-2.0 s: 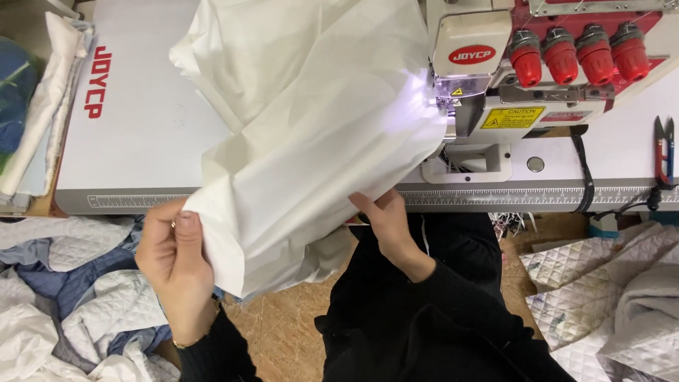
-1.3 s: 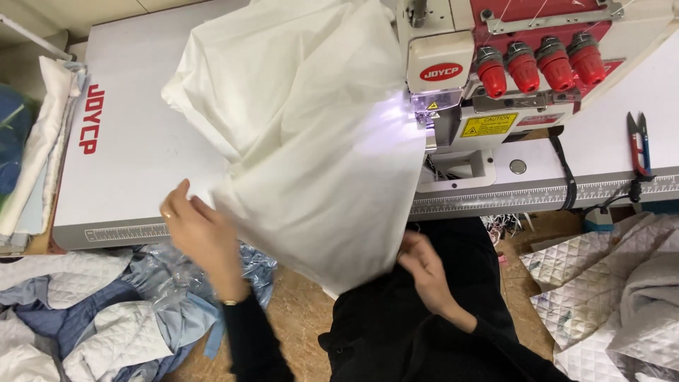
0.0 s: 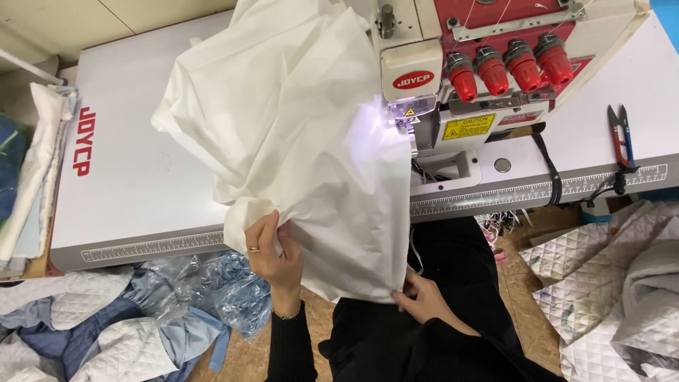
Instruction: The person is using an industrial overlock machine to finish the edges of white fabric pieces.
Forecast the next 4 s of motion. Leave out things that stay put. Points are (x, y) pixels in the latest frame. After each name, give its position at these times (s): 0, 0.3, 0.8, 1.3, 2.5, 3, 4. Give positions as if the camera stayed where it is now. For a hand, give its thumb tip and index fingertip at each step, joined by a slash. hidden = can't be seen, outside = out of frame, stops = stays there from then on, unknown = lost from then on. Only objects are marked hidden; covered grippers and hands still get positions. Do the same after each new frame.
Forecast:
white fabric piece: (297, 149) (299, 146) (308, 136) (302, 128) (301, 154) (307, 149) (308, 118)
left hand: (277, 221)/(273, 214) (289, 218)/(286, 210) (273, 172)/(270, 163) (254, 127)/(251, 111) (292, 221)/(286, 213) (276, 206)/(267, 200) (250, 105)/(241, 85)
right hand: (393, 294)/(392, 273) (396, 293)/(391, 290) (405, 274)/(399, 282) (389, 240)/(385, 232) (400, 322)/(399, 328) (413, 304)/(419, 275) (397, 261)/(392, 255)

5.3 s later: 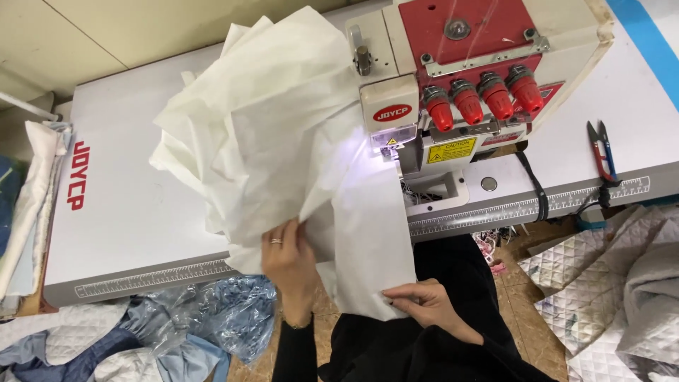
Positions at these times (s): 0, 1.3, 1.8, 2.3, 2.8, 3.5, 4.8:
white fabric piece: (289, 154) (295, 154) (285, 147) (283, 134) (276, 121) (264, 106) (258, 116)
left hand: (301, 222)/(297, 217) (316, 115)/(304, 97) (323, 207)/(309, 189) (298, 193)/(299, 158) (355, 157)/(337, 128) (334, 76)/(318, 57) (213, 94)/(197, 67)
right hand: (391, 301)/(385, 291) (390, 288)/(380, 275) (388, 289)/(377, 276) (389, 262)/(389, 255) (394, 234)/(383, 222) (362, 195)/(372, 153) (602, 66)/(591, 53)

